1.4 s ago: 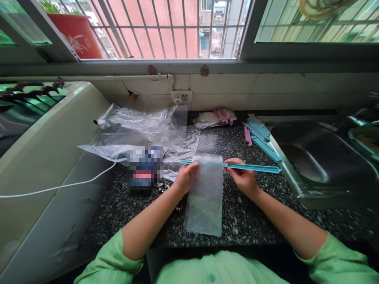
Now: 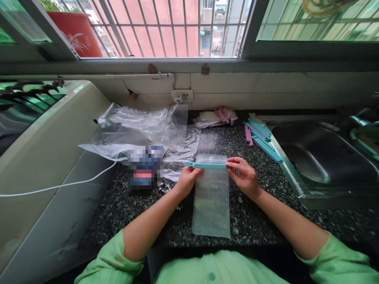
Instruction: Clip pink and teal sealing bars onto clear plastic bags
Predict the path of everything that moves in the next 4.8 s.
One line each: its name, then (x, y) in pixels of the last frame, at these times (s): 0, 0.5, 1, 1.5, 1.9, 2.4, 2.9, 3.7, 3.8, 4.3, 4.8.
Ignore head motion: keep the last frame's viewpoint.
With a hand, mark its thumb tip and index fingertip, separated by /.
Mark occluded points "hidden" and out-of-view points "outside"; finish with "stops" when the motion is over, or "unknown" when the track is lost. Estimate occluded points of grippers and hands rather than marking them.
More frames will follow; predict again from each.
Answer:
clear plastic bag: (211, 196) (209, 197) (209, 196) (210, 196) (209, 195) (207, 197) (207, 188) (205, 198) (204, 195) (205, 186) (202, 193)
teal sealing bar: (207, 166) (207, 166) (207, 164) (211, 165) (211, 165) (210, 166) (212, 160) (208, 167) (206, 164) (200, 157) (205, 164)
left hand: (204, 168)/(201, 173) (207, 168)/(200, 174) (206, 170)/(203, 169) (204, 165)/(199, 167) (203, 165)/(199, 167) (204, 166)/(198, 169) (207, 169)/(204, 173) (207, 169)/(204, 173) (205, 166)/(203, 168) (198, 160)/(197, 160) (206, 168)/(205, 169)
right hand: (229, 169)/(224, 165) (225, 170)/(224, 166) (225, 170)/(226, 166) (227, 170)/(226, 158) (225, 170)/(225, 163) (224, 171)/(224, 168) (227, 167)/(228, 166) (222, 172)/(223, 169) (221, 173)/(221, 170) (219, 179)/(220, 181) (224, 170)/(222, 169)

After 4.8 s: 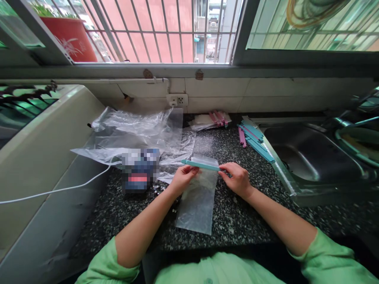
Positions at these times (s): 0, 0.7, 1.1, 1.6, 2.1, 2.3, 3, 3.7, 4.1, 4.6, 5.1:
clear plastic bag: (198, 194) (213, 129) (213, 120) (212, 117) stops
teal sealing bar: (200, 166) (231, 123) (230, 116) stops
clear plastic zip bag: hidden hidden hidden hidden hidden hidden (144, 126) (206, 144) (211, 154) (202, 170) (201, 170)
left hand: (202, 169)/(200, 171) (203, 141)/(202, 145) (207, 131)/(207, 128) (211, 131)/(210, 125) (196, 136)/(198, 133) (153, 126)/(158, 123) (132, 120)/(135, 124) (196, 149)/(195, 142) (220, 167)/(222, 166) (204, 189)/(212, 188) (208, 192)/(213, 194)
right hand: (219, 171)/(217, 170) (233, 135)/(235, 135) (230, 126)/(232, 127) (228, 122)/(231, 123) (209, 128)/(209, 130) (181, 133)/(181, 134) (154, 125)/(154, 124) (224, 144)/(223, 146) (225, 167)/(223, 167) (234, 164)/(231, 163) (235, 160)/(237, 162)

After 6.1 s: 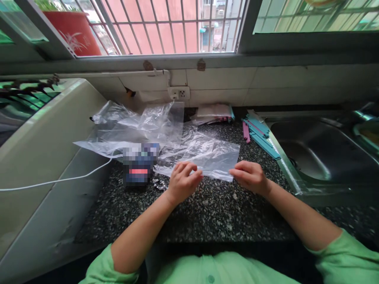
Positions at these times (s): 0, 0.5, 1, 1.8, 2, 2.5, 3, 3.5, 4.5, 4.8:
clear plastic zip bag: (204, 157) (208, 158) (204, 158) (207, 155) (207, 159) (214, 159) (215, 159) (218, 178) (219, 179) (214, 171)
left hand: (202, 175)/(202, 173) (204, 174)/(204, 168) (203, 174)/(204, 175) (205, 179)/(207, 179) (208, 185)/(213, 185) (185, 161)/(188, 162) (192, 171)/(181, 154) (190, 167)/(197, 163) (184, 165)/(184, 154) (180, 161)/(182, 157)
right hand: (234, 172)/(229, 174) (234, 172)/(231, 174) (229, 173)/(224, 174) (228, 169)/(225, 170) (227, 170)/(225, 171) (241, 165)/(235, 166) (251, 154)/(247, 153) (242, 159)/(238, 156) (253, 160)/(252, 159) (246, 159)/(245, 159)

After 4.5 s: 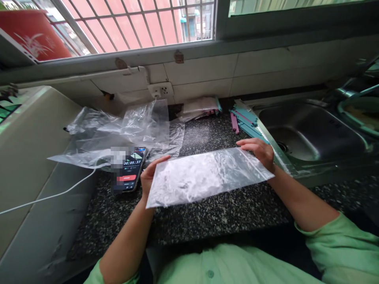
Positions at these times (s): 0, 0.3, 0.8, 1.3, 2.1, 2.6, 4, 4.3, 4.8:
clear plastic zip bag: (207, 176) (203, 168) (202, 170) (201, 166) (204, 153) (194, 164) (203, 158) (202, 159) (198, 158)
left hand: (170, 167)/(169, 156) (167, 163)/(169, 159) (169, 160)/(167, 164) (174, 160)/(168, 161) (175, 159)/(173, 155) (193, 171)/(199, 168) (191, 173)/(194, 171) (190, 173)/(194, 172) (194, 173)/(195, 173)
right hand: (241, 152)/(239, 151) (234, 152)/(233, 152) (230, 152)/(229, 155) (226, 152)/(223, 155) (234, 165)/(226, 169) (218, 167)/(214, 166) (220, 175)/(218, 176) (216, 175)/(215, 177) (211, 174)/(212, 174)

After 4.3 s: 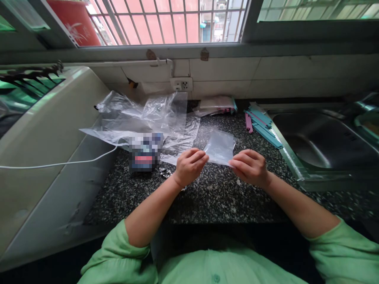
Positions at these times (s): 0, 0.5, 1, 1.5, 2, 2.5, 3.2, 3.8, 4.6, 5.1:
clear plastic zip bag: (220, 148) (215, 147) (215, 148) (217, 149) (223, 158) (223, 165) (228, 185) (208, 179) (208, 183) (207, 184)
left hand: (206, 159)/(210, 159) (210, 160)/(210, 160) (212, 163)/(213, 163) (212, 164)/(214, 163) (211, 165)/(219, 162) (203, 161)/(211, 159) (210, 198)/(211, 203) (205, 151)/(203, 154) (206, 154)/(204, 158) (204, 152)/(202, 156)
right hand: (231, 164)/(229, 166) (226, 163)/(227, 163) (224, 165)/(224, 165) (228, 165)/(229, 163) (234, 170)/(230, 173) (247, 172)/(245, 172) (240, 142)/(241, 149) (220, 158)/(222, 163) (269, 137)/(271, 137) (266, 141)/(270, 142)

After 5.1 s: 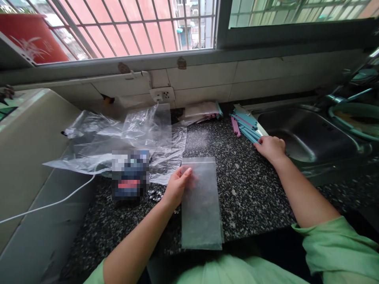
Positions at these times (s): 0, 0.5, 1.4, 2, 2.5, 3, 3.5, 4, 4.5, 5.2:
clear plastic zip bag: (201, 203) (199, 208) (194, 204) (197, 202) (198, 201) (193, 199) (194, 202) (189, 203) (189, 207) (193, 206)
teal sealing bar: (250, 136) (233, 137) (184, 161) (192, 168) (196, 166) stops
left hand: (193, 168)/(193, 170) (194, 170)/(195, 170) (178, 162)/(177, 165) (189, 167)/(191, 168) (194, 174)/(191, 171) (185, 173)/(185, 171) (187, 176)/(187, 173) (184, 172)/(187, 171) (182, 162)/(186, 171) (181, 164)/(185, 171)
right hand: (254, 143)/(259, 143) (239, 145)/(241, 145) (213, 168)/(213, 160) (211, 172)/(211, 165) (212, 169)/(213, 167) (217, 167)/(215, 165) (216, 169)/(214, 167) (216, 170)/(214, 169) (215, 171)/(214, 170) (217, 167)/(215, 166)

